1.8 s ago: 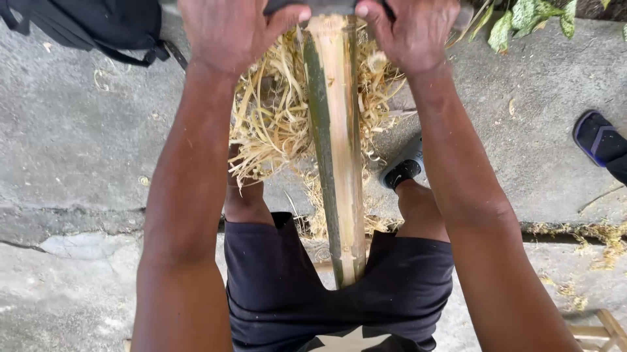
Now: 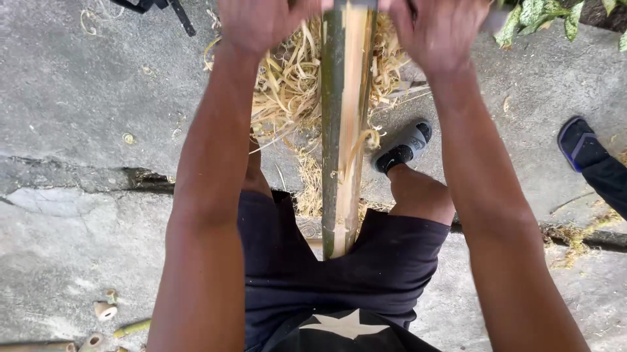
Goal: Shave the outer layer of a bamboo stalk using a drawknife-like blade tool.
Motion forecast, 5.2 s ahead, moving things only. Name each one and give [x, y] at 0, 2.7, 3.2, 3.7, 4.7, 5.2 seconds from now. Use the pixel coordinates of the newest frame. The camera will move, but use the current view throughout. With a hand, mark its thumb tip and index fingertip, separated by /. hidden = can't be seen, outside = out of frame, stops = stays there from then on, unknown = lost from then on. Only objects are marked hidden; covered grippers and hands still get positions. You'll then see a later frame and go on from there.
long dark metal blade tool: [355, 3] outside [319, 167] [323, 141] [322, 83] [309, 79]
right hand: [385, 25]/[411, 14] outside [337, 169]/[366, 179] [342, 150]/[366, 157] [337, 87]/[356, 89] [335, 87]/[361, 96]

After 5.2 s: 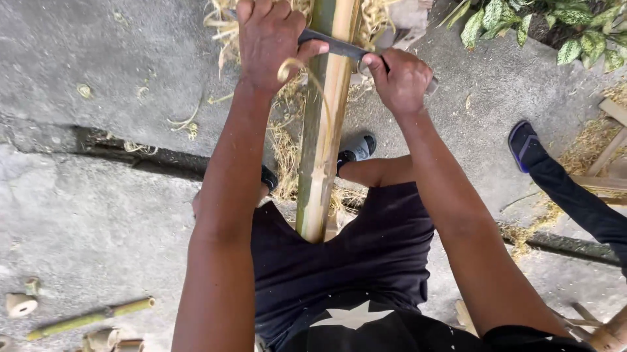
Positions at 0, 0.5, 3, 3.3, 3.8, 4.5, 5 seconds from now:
long dark metal blade tool: [339, 47] [326, 157] outside [317, 116] [318, 20] [311, 148] [302, 55]
left hand: [326, 52]/[295, 36] [310, 158]/[286, 148] outside [309, 118]/[277, 113] [301, 34]/[264, 14] [312, 152]/[279, 147] [287, 62]/[248, 55]
right hand: [365, 60]/[385, 74] [344, 156]/[365, 164] outside/[379, 2] [344, 124]/[355, 134] [341, 39]/[357, 55] [336, 152]/[345, 162] [332, 66]/[345, 81]

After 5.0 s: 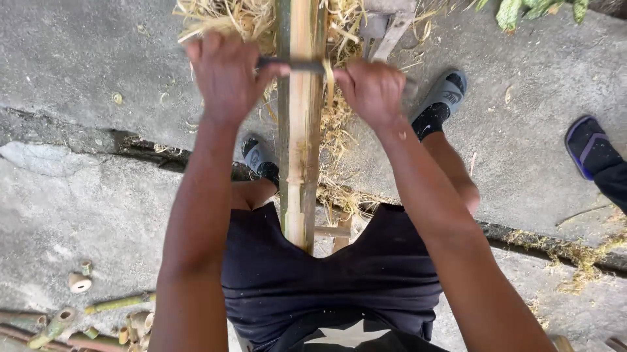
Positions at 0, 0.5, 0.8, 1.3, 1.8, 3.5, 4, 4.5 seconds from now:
long dark metal blade tool: [306, 66] [305, 96] [312, 174] [308, 83] [307, 97] [316, 54] [320, 29] outside
left hand: [288, 73]/[253, 69] [292, 104]/[256, 96] [302, 177]/[273, 177] [290, 95]/[258, 91] [292, 114]/[259, 107] [299, 60]/[266, 40] unknown
right hand: [337, 74]/[354, 88] [334, 101]/[355, 112] [341, 175]/[356, 182] [343, 85]/[358, 104] [332, 109]/[358, 118] [345, 57]/[365, 74] unknown

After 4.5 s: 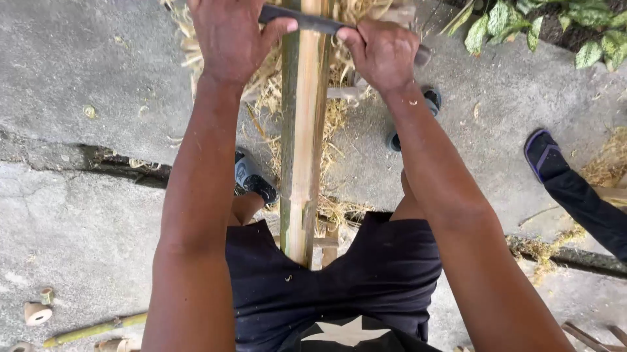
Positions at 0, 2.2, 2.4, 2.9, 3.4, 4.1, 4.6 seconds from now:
long dark metal blade tool: [315, 23] [304, 37] [300, 133] [315, 7] [317, 20] [307, 142] [310, 138]
left hand: [296, 32]/[262, 11] [283, 42]/[253, 36] [287, 130]/[260, 128] [292, 19]/[265, 2] unknown
right hand: [340, 33]/[365, 47] [328, 43]/[346, 58] [321, 135]/[339, 145] [342, 33]/[361, 41] [342, 34]/[359, 45] [324, 145]/[345, 153] [348, 143]/[358, 137]

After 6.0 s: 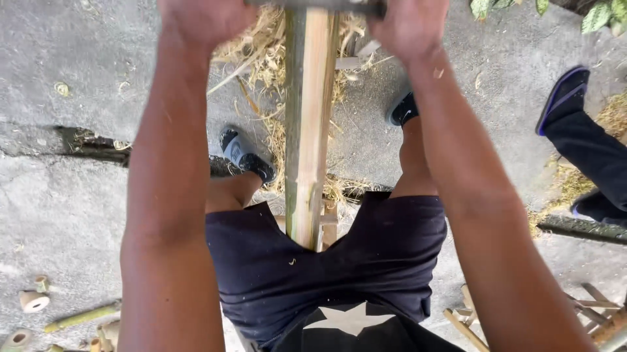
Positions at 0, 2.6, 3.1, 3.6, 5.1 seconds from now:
long dark metal blade tool: hidden hidden hidden [314, 14] outside

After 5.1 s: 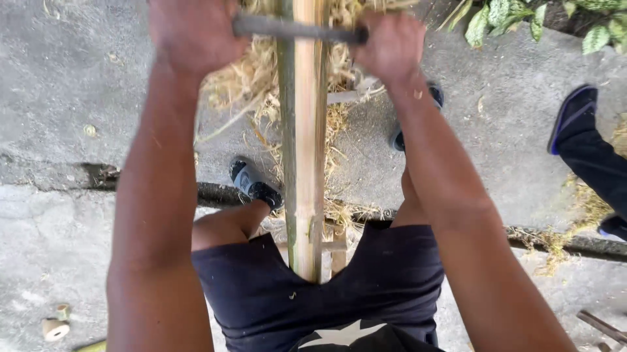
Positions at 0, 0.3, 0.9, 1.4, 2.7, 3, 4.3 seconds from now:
long dark metal blade tool: [299, 30] [303, 147] [276, 16] [278, 15] hidden [286, 5] [324, 87]
left hand: [246, 34]/[225, 33] [264, 137]/[247, 145] [255, 32]/[245, 27] [244, 25]/[237, 29] unknown
right hand: [359, 46]/[365, 55] [349, 130]/[358, 141] unknown

